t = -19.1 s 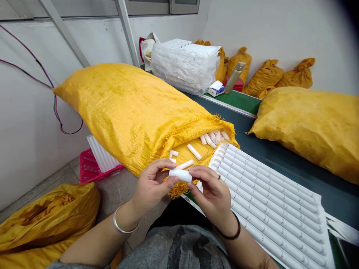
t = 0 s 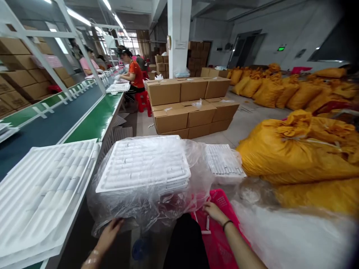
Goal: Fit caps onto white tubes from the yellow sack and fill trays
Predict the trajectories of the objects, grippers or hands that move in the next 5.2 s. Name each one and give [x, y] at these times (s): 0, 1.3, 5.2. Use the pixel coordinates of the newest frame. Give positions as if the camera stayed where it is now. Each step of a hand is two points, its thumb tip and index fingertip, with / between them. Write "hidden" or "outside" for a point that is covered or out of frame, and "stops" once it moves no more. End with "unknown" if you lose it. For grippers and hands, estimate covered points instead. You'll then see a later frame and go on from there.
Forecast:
clear plastic sheet: [150, 187] [142, 104] hidden
left hand: [123, 220]/[123, 220] [120, 149]/[104, 135] unknown
right hand: [203, 200]/[203, 202] [147, 107]/[151, 97] outside

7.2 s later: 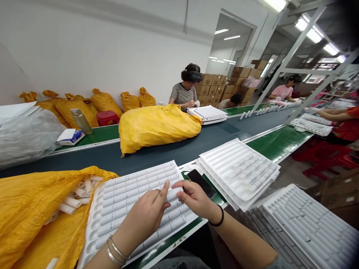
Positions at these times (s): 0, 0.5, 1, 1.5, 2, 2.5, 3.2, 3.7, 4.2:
white tube cap: [169, 194] [174, 152] [176, 148] [172, 155] stops
white tube: [178, 191] [177, 153] [175, 153] [171, 161] stops
white tube cap: [52, 264] [52, 264] [52, 264] [52, 264] outside [134, 219] [135, 218] [156, 175] [180, 149]
white tube: hidden hidden hidden [167, 227] [167, 227] [146, 213] [140, 214] [158, 178] [176, 156]
left hand: [165, 203]/[170, 182] [122, 264]/[126, 241] outside outside outside [127, 232]/[131, 215] [132, 231]/[134, 211] [85, 245]/[84, 227] outside
right hand: [177, 193]/[172, 187] [178, 157]/[178, 156] [183, 157]/[186, 157] [194, 199]/[193, 196] [181, 233]/[175, 231] [152, 214]/[148, 203] [150, 214]/[143, 206] [160, 179]/[160, 175] [178, 158]/[183, 155]

